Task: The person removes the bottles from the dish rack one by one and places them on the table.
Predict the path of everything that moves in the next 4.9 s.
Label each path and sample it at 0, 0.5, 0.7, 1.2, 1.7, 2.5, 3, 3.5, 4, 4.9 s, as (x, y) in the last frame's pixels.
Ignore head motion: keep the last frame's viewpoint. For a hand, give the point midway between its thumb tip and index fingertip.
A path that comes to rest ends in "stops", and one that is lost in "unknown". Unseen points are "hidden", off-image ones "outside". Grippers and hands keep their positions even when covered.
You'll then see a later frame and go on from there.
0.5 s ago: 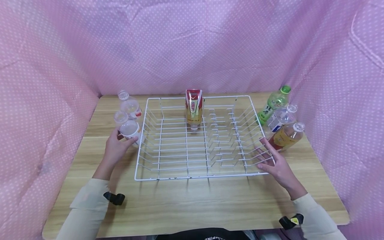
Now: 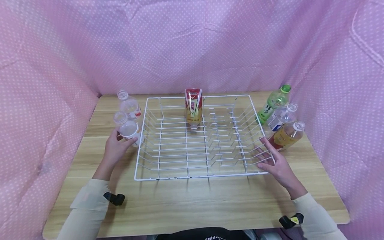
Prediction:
left hand: (127, 133) (128, 133) (128, 133) (128, 133) (118, 128) (130, 115) (149, 109) (173, 110) (181, 112) (189, 107)

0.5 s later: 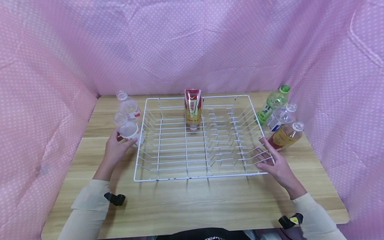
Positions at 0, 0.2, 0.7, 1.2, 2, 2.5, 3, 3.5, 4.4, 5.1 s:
left hand: (127, 134) (127, 134) (127, 134) (118, 129) (129, 116) (148, 110) (173, 110) (181, 112) (188, 108) (196, 109)

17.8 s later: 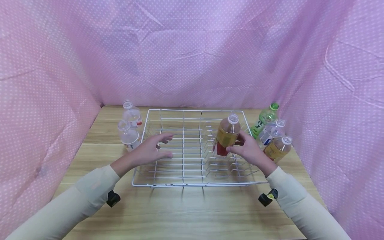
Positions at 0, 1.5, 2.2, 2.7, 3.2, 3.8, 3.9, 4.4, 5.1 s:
tea bottle with gold and red label: (227, 136) (244, 136) (253, 135) (262, 135) (271, 136) (281, 140) (282, 140) (290, 144) (300, 146)
left hand: (172, 145) (165, 147) (162, 146) stops
right hand: (228, 141) (244, 142) (253, 140) (262, 139) (269, 142) (279, 144) (281, 145) (288, 148) (299, 151)

